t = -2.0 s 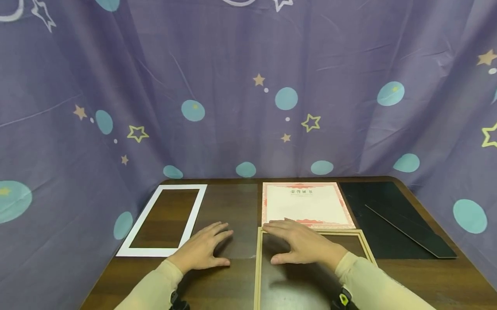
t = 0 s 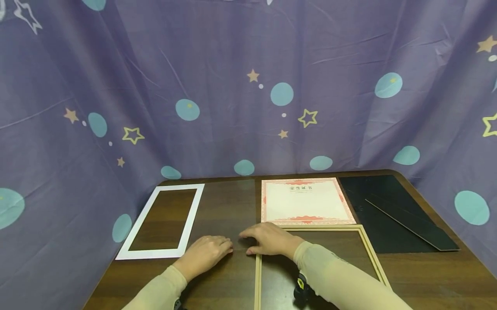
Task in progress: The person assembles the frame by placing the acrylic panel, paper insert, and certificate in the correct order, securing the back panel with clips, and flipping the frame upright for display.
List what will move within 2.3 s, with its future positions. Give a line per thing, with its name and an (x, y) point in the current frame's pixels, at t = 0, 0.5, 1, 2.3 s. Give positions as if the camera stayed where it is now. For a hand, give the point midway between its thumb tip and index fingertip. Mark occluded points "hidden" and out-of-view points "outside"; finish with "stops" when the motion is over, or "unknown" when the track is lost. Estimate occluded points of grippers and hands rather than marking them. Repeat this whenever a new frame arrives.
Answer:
clear acrylic panel: (226, 214) (225, 214) (225, 212) (242, 214)
left hand: (227, 248) (223, 246) (221, 242) (237, 248)
right hand: (237, 245) (238, 247) (237, 242) (270, 221)

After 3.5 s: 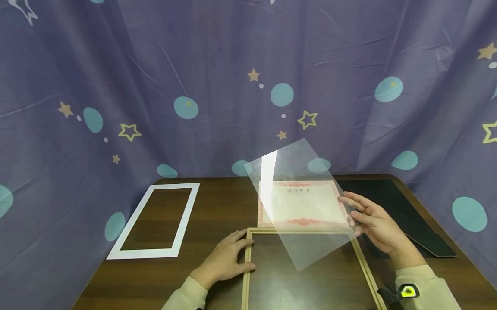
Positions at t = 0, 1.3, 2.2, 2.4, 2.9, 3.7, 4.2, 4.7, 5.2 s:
clear acrylic panel: (300, 198) (302, 200) (296, 207) (288, 209) (276, 219) (279, 227) (270, 206) (271, 223) (272, 237)
wooden picture frame: (308, 271) (279, 266) (276, 258) stops
left hand: (249, 253) (224, 249) (220, 229) (218, 212) (211, 205) (231, 222) (221, 212) (220, 216) (220, 225)
right hand: (343, 202) (343, 201) (337, 203) (331, 203) (317, 205) (325, 197) (312, 209) (316, 213) (313, 223)

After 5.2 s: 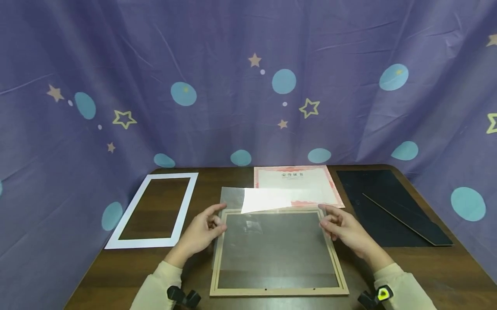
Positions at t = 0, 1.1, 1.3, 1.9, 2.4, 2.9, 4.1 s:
clear acrylic panel: (273, 227) (276, 241) (276, 242) (277, 243) (277, 244) (277, 246) (278, 251)
left hand: (220, 215) (220, 225) (220, 226) (222, 227) (222, 229) (222, 230) (221, 235)
right hand: (314, 214) (314, 223) (316, 218) (316, 219) (316, 221) stops

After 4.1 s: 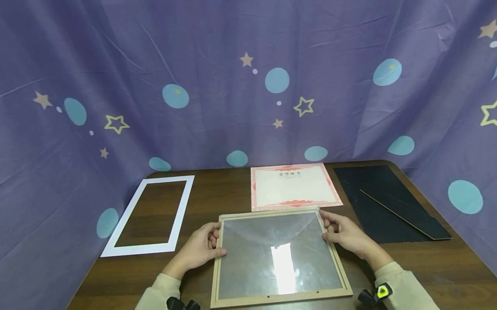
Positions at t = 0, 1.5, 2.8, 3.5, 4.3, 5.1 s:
left hand: (219, 238) (219, 221) (217, 216) (218, 220) (219, 220) (238, 256)

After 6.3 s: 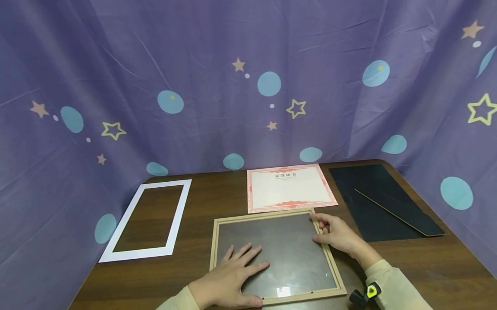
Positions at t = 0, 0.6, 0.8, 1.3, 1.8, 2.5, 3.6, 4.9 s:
clear acrylic panel: (271, 254) (264, 254) stops
wooden picture frame: (271, 255) (264, 254) stops
white paper mat border: (151, 218) (151, 218) (151, 218) (151, 218) (151, 218) (151, 218) (150, 219) (170, 218)
left hand: (260, 281) (252, 276) (249, 276) (231, 262) (226, 264) (217, 251) (167, 235) (187, 236)
right hand: (306, 227) (301, 230) (300, 231) (290, 240) (285, 251) (285, 252) unknown

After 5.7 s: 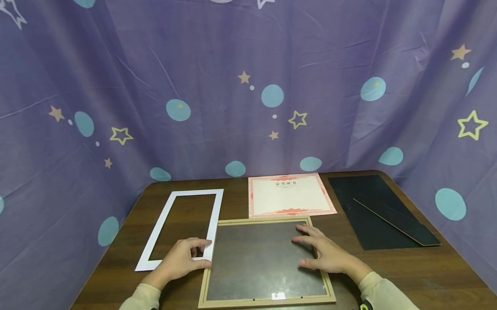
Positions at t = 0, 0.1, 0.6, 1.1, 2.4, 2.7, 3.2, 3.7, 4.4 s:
white paper mat border: (186, 226) (185, 227) (202, 209) (242, 194) (257, 185) (259, 191) (261, 193) (267, 213) (266, 225)
left hand: (206, 254) (207, 254) (225, 248) (264, 243) (218, 196) (216, 195) (220, 194) (226, 200) (225, 206)

